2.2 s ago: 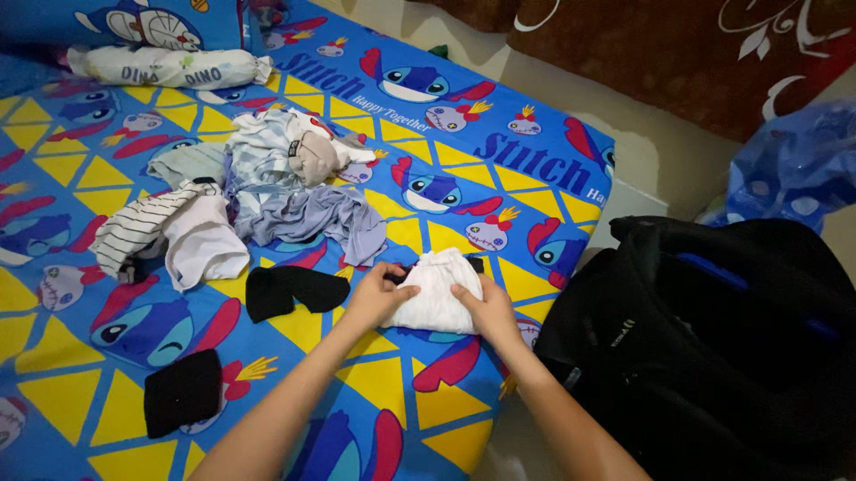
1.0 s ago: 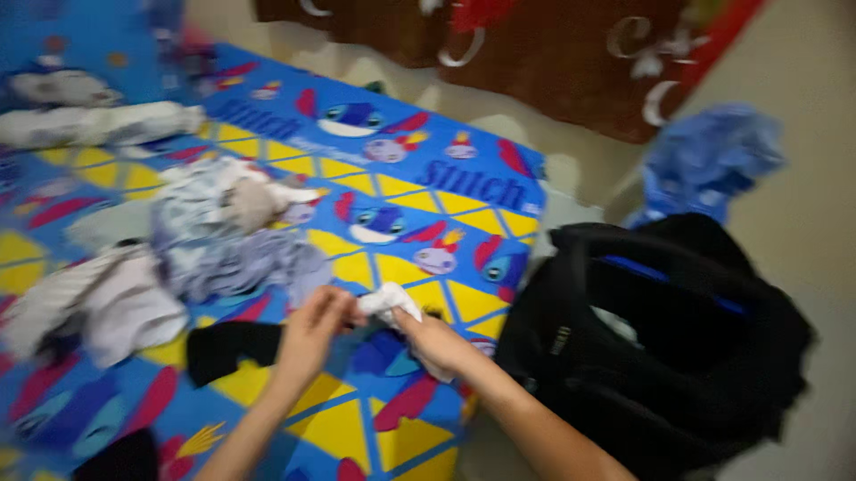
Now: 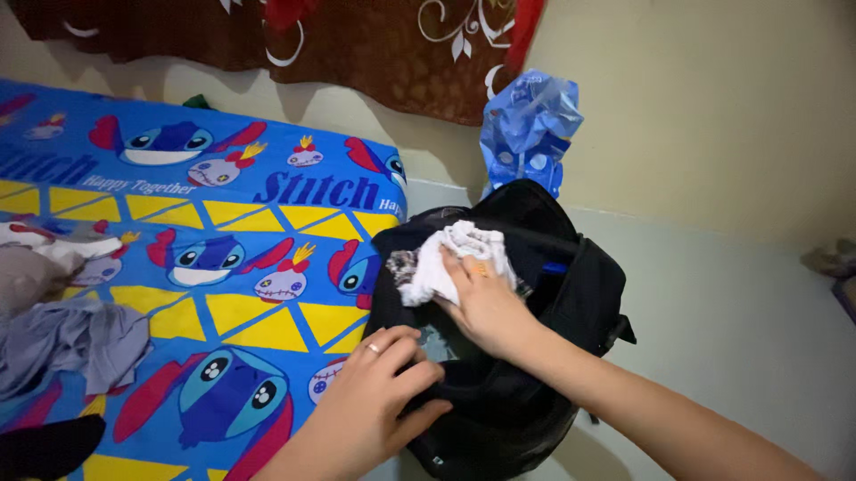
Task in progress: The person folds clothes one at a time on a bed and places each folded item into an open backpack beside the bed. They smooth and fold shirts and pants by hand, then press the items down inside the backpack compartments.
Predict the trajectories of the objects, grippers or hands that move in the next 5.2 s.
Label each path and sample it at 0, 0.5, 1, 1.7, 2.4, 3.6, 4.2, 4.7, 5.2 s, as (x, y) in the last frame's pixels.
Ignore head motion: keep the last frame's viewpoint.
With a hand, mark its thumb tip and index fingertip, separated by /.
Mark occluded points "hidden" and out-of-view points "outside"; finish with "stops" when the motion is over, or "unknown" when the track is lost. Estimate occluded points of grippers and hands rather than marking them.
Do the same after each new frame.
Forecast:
bundle of folded white and dark clothes: (455, 265) (448, 317) (448, 334) (460, 339) (439, 296) stops
white sleeveless shirt: outside outside outside outside outside outside outside (117, 336) (241, 247)
left hand: (446, 412)/(434, 381) (444, 418)/(436, 389) (465, 428)/(460, 403) (454, 377)/(440, 352) (407, 329)/(377, 287) (52, 372)/(4, 351) outside (39, 308)/(13, 293) (68, 375)/(80, 332)
right hand: (438, 297)/(443, 246) (425, 352)/(420, 316) (443, 375)/(415, 352) (444, 372)/(409, 345) (579, 316)/(599, 303) (181, 347)/(185, 322) (126, 396)/(127, 364) (210, 295)/(219, 244) (315, 136)/(319, 119)

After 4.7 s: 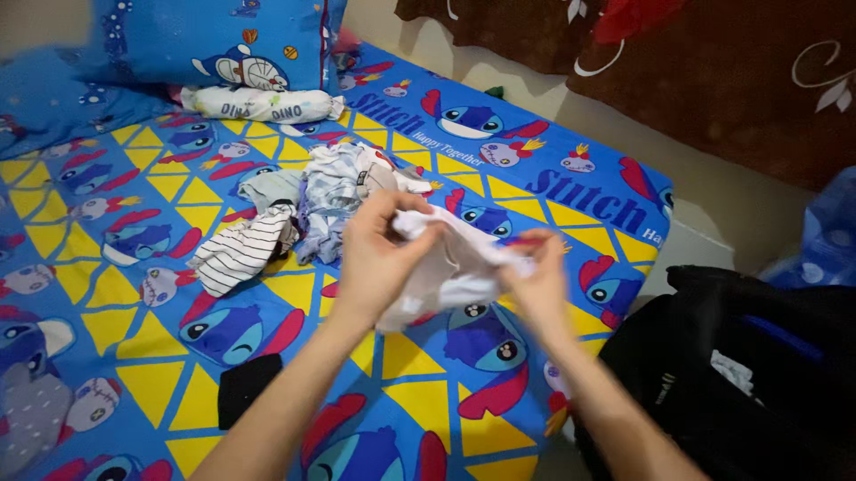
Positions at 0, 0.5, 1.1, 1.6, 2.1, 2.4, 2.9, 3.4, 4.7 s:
white sleeveless shirt: (448, 267) (600, 246) (447, 308) (450, 278) (488, 334) (504, 243) (455, 353) (458, 342) (447, 335)
left hand: (438, 230)/(429, 214) (452, 286)/(460, 259) (383, 344)/(378, 309) (419, 298)/(415, 281) (414, 230)/(411, 219) (410, 249)/(406, 229) (393, 438)/(405, 409) (358, 381)/(359, 367) (464, 366)/(458, 323)
right hand: (496, 263)/(521, 226) (702, 169)/(714, 153) (510, 326)/(519, 314) (541, 301)/(534, 288) (581, 248)/(573, 238) (630, 259)/(627, 248) (548, 432)/(543, 416) (554, 416)/(548, 406) (467, 349)/(481, 318)

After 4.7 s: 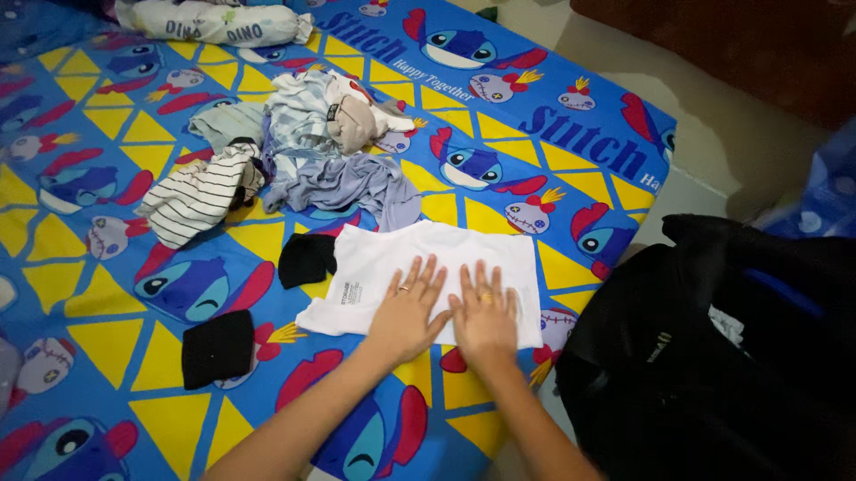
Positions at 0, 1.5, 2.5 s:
white sleeveless shirt: (431, 283) (426, 306) (431, 302)
left hand: (448, 315)/(442, 271) (344, 262)/(356, 238) (479, 364)/(455, 273)
right hand: (451, 297)/(467, 265) (523, 304)/(526, 280) (521, 295)/(541, 275)

